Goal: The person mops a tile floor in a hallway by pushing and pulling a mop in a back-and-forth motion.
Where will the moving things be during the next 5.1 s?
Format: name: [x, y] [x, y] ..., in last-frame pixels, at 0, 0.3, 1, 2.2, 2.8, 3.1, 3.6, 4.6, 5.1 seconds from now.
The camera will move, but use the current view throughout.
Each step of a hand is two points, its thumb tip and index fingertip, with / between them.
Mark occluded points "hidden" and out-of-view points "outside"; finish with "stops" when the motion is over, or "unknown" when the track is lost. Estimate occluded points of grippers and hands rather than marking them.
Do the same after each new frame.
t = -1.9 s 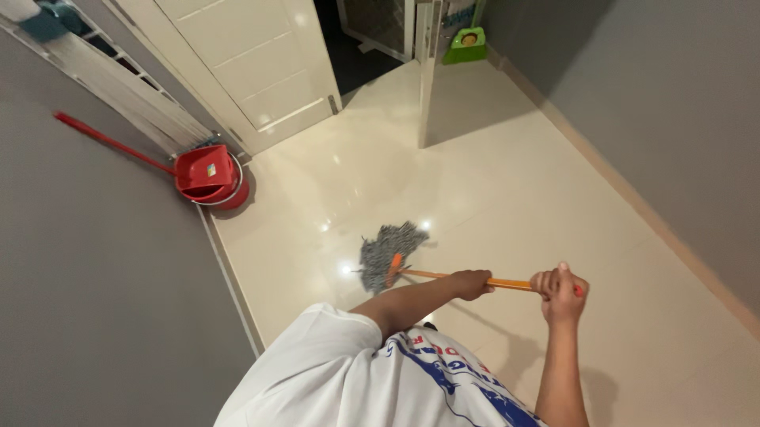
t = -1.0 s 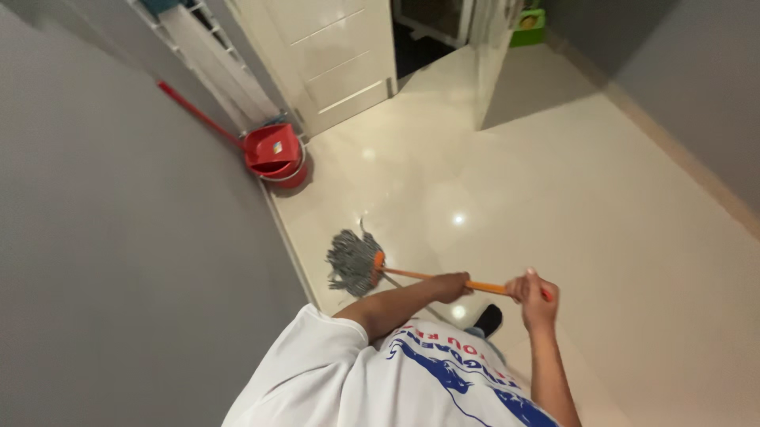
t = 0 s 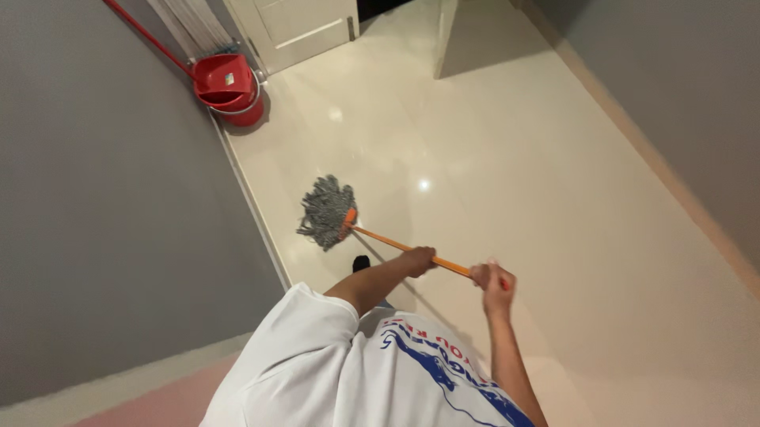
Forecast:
grey string mop with orange handle: [349, 223] [400, 260] [355, 234] [372, 218] [422, 177] [462, 176] [345, 181] [423, 162] [459, 140]
left hand: [441, 266]/[435, 258] [497, 304]/[491, 297] [439, 284]/[434, 276] [470, 246]/[464, 237] [491, 220]/[485, 213] [521, 221]/[518, 213] [436, 196]/[429, 190] [521, 182]/[511, 176] [546, 171]/[539, 166]
right hand: [495, 260]/[489, 287] [580, 300]/[568, 330] [497, 279]/[487, 303] [532, 224]/[530, 250] [550, 202]/[545, 231] [581, 205]/[573, 234] [480, 170]/[480, 195] [615, 131]/[599, 166] [650, 119]/[634, 154]

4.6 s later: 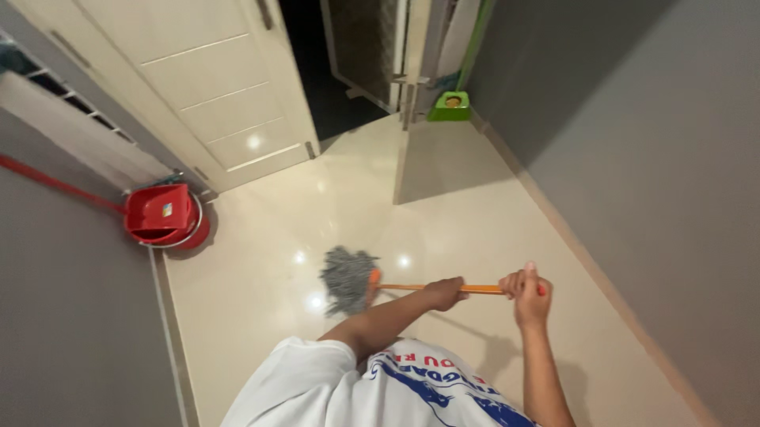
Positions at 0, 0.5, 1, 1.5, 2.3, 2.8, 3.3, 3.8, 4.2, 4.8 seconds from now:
grey string mop with orange handle: [374, 283] [406, 263] [272, 277] [257, 297] [293, 294] [345, 300] [362, 329] [262, 321] [343, 324] [367, 331]
left hand: [469, 297]/[461, 290] [491, 285]/[485, 279] [369, 273]/[362, 269] [363, 288]/[356, 284] [394, 298]/[387, 294] [444, 327]/[437, 322] [458, 342]/[450, 337] [359, 336]/[353, 331] [429, 356]/[422, 349] [446, 372]/[441, 364]
right hand: [532, 264]/[524, 294] [557, 254]/[551, 284] [398, 247]/[392, 267] [395, 248]/[392, 273] [440, 269]/[436, 292] [506, 307]/[499, 334] [523, 308]/[516, 338] [397, 312]/[398, 339] [473, 334]/[473, 366] [503, 360]/[497, 388]

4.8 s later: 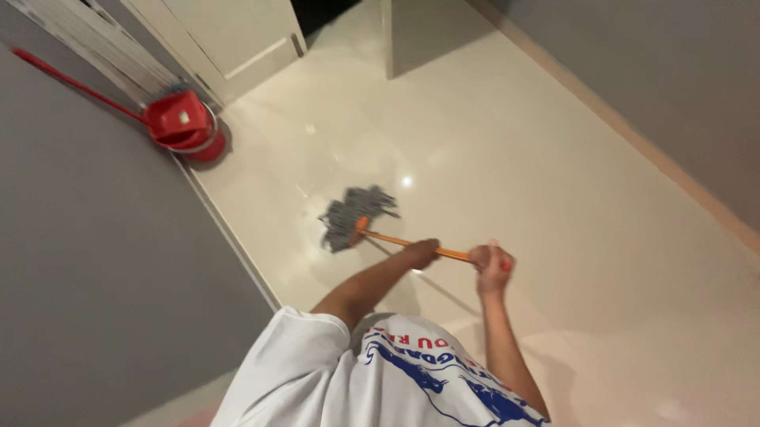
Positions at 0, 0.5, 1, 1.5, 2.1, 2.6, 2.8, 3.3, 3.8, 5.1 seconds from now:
grey string mop with orange handle: [360, 230] [375, 225] [388, 237] [304, 207] [411, 249] [439, 244] [386, 218] [371, 210] [422, 215] [457, 184]
left hand: [443, 256]/[438, 250] [470, 283]/[464, 271] [492, 295]/[487, 287] [387, 250]/[382, 243] [505, 318]/[494, 308] [528, 336]/[522, 328] [481, 294]/[474, 287] [470, 264]/[462, 254] [510, 276]/[502, 267] [531, 242]/[526, 235]
right hand: [495, 239]/[490, 266] [535, 287]/[521, 308] [585, 301]/[567, 327] [429, 243]/[425, 267] [594, 322]/[577, 351] [635, 359]/[614, 384] [557, 304]/[542, 325] [555, 262]/[535, 284] [604, 274]/[583, 301] [616, 236]/[597, 266]

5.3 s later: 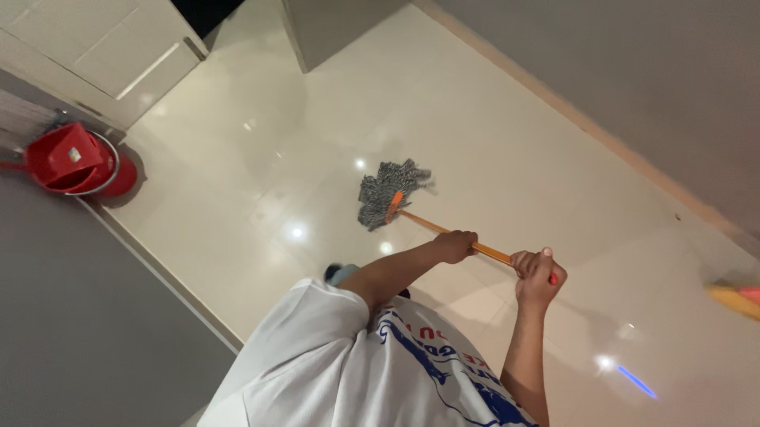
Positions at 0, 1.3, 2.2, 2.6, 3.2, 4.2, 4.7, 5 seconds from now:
grey string mop with orange handle: [394, 205] [388, 179] [370, 161] [388, 179] [258, 196] [336, 231] [261, 220] [268, 219]
left hand: [477, 252]/[472, 245] [488, 214]/[482, 204] [473, 183]/[468, 175] [501, 200]/[483, 196] [370, 217]/[362, 212] [469, 249]/[450, 244] [367, 234]/[353, 224] [379, 239]/[366, 234]
right hand: [548, 248]/[536, 277] [580, 196]/[555, 222] [558, 155]/[540, 187] [573, 157]/[562, 188] [410, 193]/[408, 219] [537, 218]/[523, 246] [382, 216]/[381, 238] [402, 226]/[397, 246]

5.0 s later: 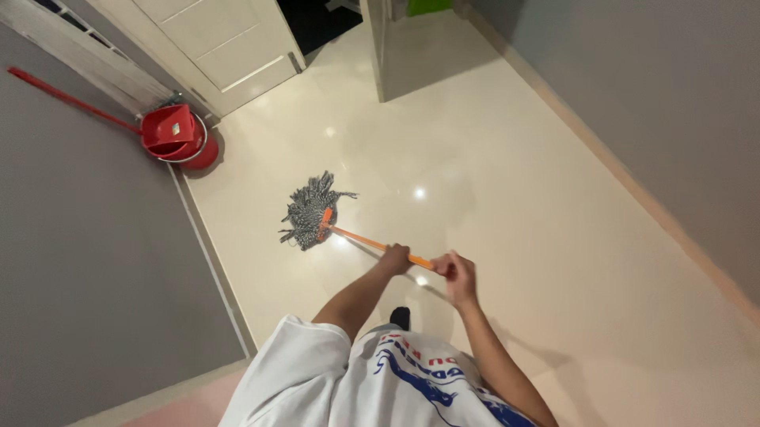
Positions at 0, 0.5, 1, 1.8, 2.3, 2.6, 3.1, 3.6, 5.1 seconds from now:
grey string mop with orange handle: [325, 224] [423, 276] [394, 250] [368, 243] [385, 277] [365, 249] [346, 235] [429, 309] [419, 290]
left hand: [423, 260]/[411, 253] [559, 370]/[534, 359] [511, 336]/[499, 324] [456, 328]/[449, 316] [496, 395]/[484, 380] [467, 338]/[459, 324] [418, 307]/[413, 297] [519, 420]/[511, 403] [497, 373]/[485, 358]
right hand: [454, 252]/[447, 271] [668, 383]/[643, 417] [595, 340]/[581, 370] [522, 336]/[505, 359] [597, 424]/outside [540, 345]/[529, 365] [464, 301]/[453, 323] outside [579, 382]/[565, 395]

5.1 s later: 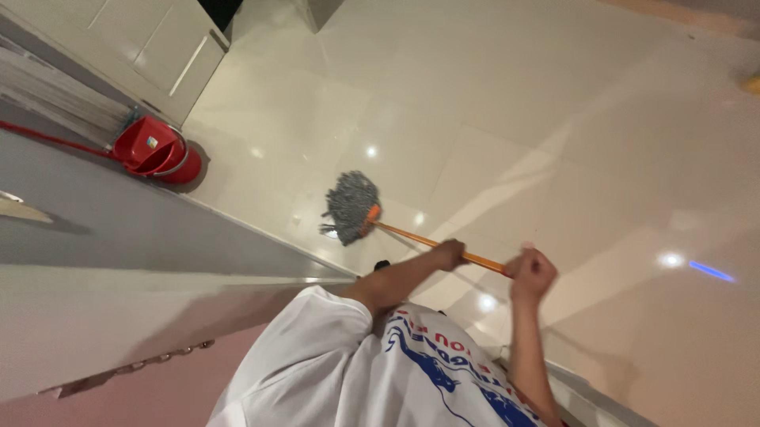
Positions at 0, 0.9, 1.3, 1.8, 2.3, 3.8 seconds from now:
grey string mop with orange handle: [370, 218] [292, 197] [275, 205] [369, 192] [357, 185] [285, 199]
left hand: [475, 264]/[463, 255] [396, 234]/[387, 226] [373, 222]/[362, 216] [484, 222]/[470, 218] [483, 226]/[470, 221] [396, 184]/[388, 186]
right hand: [530, 244]/[519, 261] [425, 212]/[420, 229] [380, 211]/[390, 230] [523, 195]/[519, 221] [541, 199]/[534, 224] [413, 163]/[422, 186]

